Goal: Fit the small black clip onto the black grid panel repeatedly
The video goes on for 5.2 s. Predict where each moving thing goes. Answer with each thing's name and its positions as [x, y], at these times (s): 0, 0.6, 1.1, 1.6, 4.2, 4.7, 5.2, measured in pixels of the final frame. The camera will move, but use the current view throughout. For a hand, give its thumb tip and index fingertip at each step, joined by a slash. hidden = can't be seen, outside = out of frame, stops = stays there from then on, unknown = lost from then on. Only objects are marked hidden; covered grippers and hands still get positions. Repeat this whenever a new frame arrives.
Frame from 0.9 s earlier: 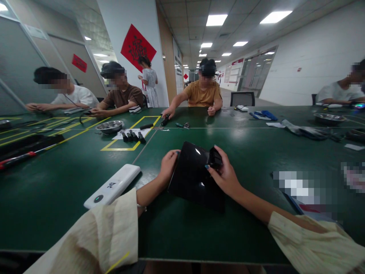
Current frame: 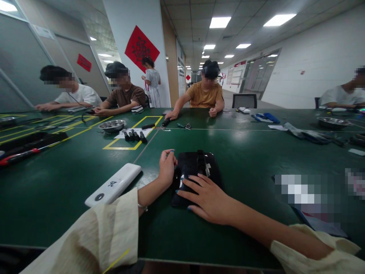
black grid panel: [197, 177] [216, 161] [251, 152] [287, 157] [271, 153] stops
small black clip: [203, 164] [217, 149] [253, 143] [291, 144] hidden hidden [237, 128]
left hand: [174, 152]/[173, 153] [179, 154]/[179, 154] [181, 155]/[181, 156] [184, 156]/[183, 158] [184, 159]/[183, 163] [183, 160]/[184, 163] [186, 164]/[189, 164]
right hand: [190, 209]/[177, 194] [197, 183]/[194, 173] [234, 159]/[231, 153] [264, 151]/[278, 153] unknown

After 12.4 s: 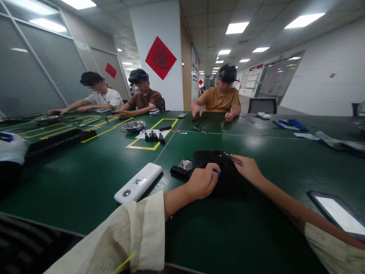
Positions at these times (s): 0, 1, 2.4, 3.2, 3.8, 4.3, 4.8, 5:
small black clip: [182, 169] [191, 158] [228, 157] [225, 158] [223, 159] [223, 159] [225, 157] [226, 156]
left hand: [217, 176]/[220, 173] [225, 209]/[231, 211] [215, 164]/[203, 155] [215, 167]/[204, 156] [214, 167]/[205, 157] [211, 161]/[212, 159] [214, 163]/[214, 166] [211, 162]/[213, 167]
right hand: [236, 162]/[228, 156] [196, 153]/[189, 150] [223, 159]/[215, 145] [216, 158]/[212, 145] [233, 164]/[237, 167] [224, 147]/[227, 152] [212, 161]/[216, 166] [209, 155]/[213, 159]

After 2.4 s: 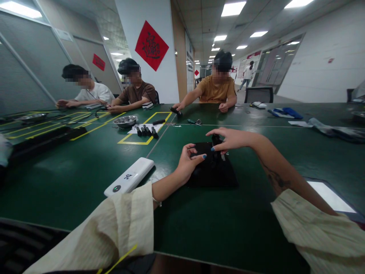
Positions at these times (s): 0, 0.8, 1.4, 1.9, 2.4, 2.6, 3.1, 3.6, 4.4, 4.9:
black grid panel: [212, 167] [213, 166] [213, 166] [213, 166] [213, 166] [213, 166] [213, 162] [218, 154] [217, 161] [216, 163]
small black clip: [218, 148] [215, 149] [213, 150] [213, 150] [216, 148] [217, 147] [219, 145] [235, 154] hidden hidden
left hand: [205, 156]/[194, 147] [206, 158]/[194, 148] [205, 159]/[195, 150] [200, 152]/[202, 151] [202, 154]/[204, 158] [200, 153]/[202, 158] [178, 143]/[183, 150] [200, 152]/[201, 161] [202, 157]/[201, 168] [204, 156]/[200, 169]
right hand: [213, 150]/[206, 136] [205, 149]/[203, 136] [225, 154]/[229, 158] [213, 137]/[217, 143] [200, 153]/[205, 157] [198, 146]/[202, 151] [214, 141]/[212, 138] [234, 152]/[228, 146] [229, 158]/[222, 151] [228, 158]/[220, 150]

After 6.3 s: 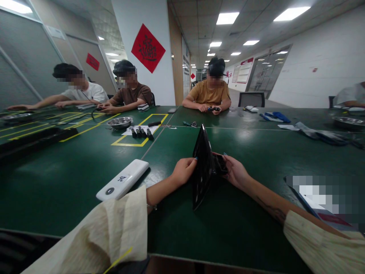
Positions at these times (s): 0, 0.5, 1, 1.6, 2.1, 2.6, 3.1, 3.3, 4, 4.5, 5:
black grid panel: [202, 166] [204, 165] [207, 162] [208, 162] [210, 162] [208, 162] stops
small black clip: [220, 165] [221, 162] [224, 160] [224, 159] [228, 161] [225, 159] stops
left hand: [197, 159]/[194, 170] [197, 159]/[195, 169] [200, 161]/[200, 168] [199, 160]/[200, 164] [201, 159]/[198, 168] [200, 159]/[199, 163] [200, 159]/[199, 165] stops
right hand: [221, 157]/[212, 153] [223, 159]/[215, 153] [226, 157]/[221, 153] [225, 157]/[217, 149] stops

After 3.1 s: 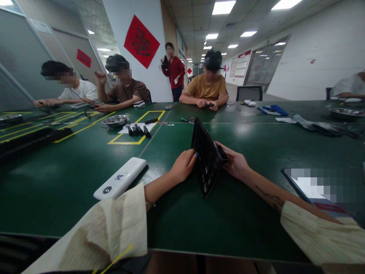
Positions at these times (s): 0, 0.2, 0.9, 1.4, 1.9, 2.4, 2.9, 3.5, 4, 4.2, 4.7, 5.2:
black grid panel: [206, 158] [206, 158] [205, 158] [205, 157] [204, 157] [204, 157] [203, 157] [199, 157] stops
small black clip: [222, 155] [223, 155] [222, 155] [222, 155] [220, 154] [220, 154] [220, 154] [216, 155] stops

